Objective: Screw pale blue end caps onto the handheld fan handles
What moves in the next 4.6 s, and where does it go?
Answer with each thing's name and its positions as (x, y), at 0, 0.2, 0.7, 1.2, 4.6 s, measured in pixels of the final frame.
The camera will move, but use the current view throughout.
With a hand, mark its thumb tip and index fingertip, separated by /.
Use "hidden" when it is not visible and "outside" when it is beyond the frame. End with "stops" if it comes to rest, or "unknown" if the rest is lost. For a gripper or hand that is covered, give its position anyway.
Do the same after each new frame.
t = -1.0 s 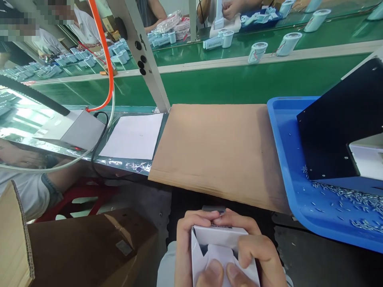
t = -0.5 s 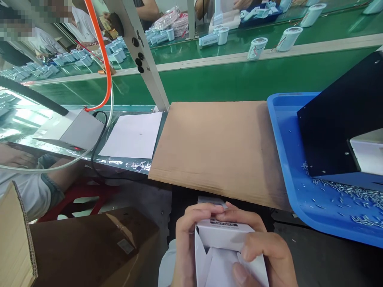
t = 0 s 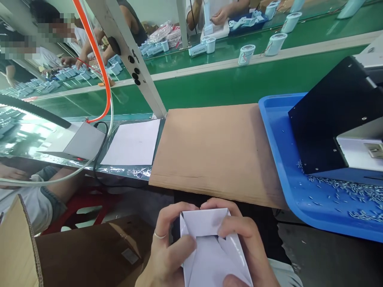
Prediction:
white fan packaging box: (212, 249) (214, 251) (216, 250) (216, 247) (208, 188)
left hand: (213, 259)/(195, 244) (204, 252)/(196, 250) (209, 247)/(200, 250) (196, 243)/(204, 259) (225, 203)/(187, 139)
right hand: (228, 266)/(219, 239) (219, 235)/(219, 249) (221, 236)/(220, 251) (215, 241)/(203, 206) (257, 217)/(226, 173)

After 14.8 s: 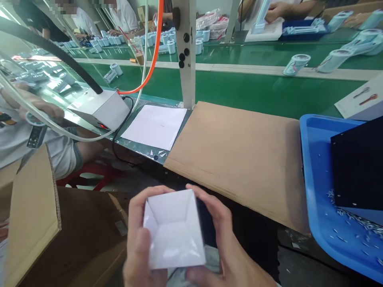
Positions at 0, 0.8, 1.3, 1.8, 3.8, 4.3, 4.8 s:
white fan packaging box: (174, 229) (303, 144) outside outside stops
white fan packaging box: hidden hidden hidden hidden hidden (255, 205) (249, 217)
left hand: (143, 209)/(161, 191) (209, 167)/(210, 123) (295, 63)/(285, 63) (291, 83)/(269, 72) (268, 127)/(258, 122) (194, 196)/(277, 159) outside/(277, 194)

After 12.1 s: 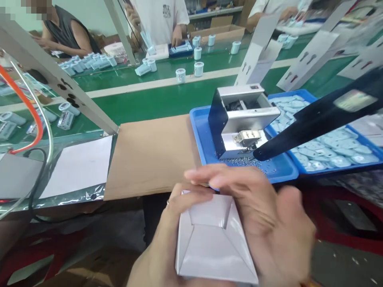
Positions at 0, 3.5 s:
white fan packaging box: (214, 237) (190, 97)

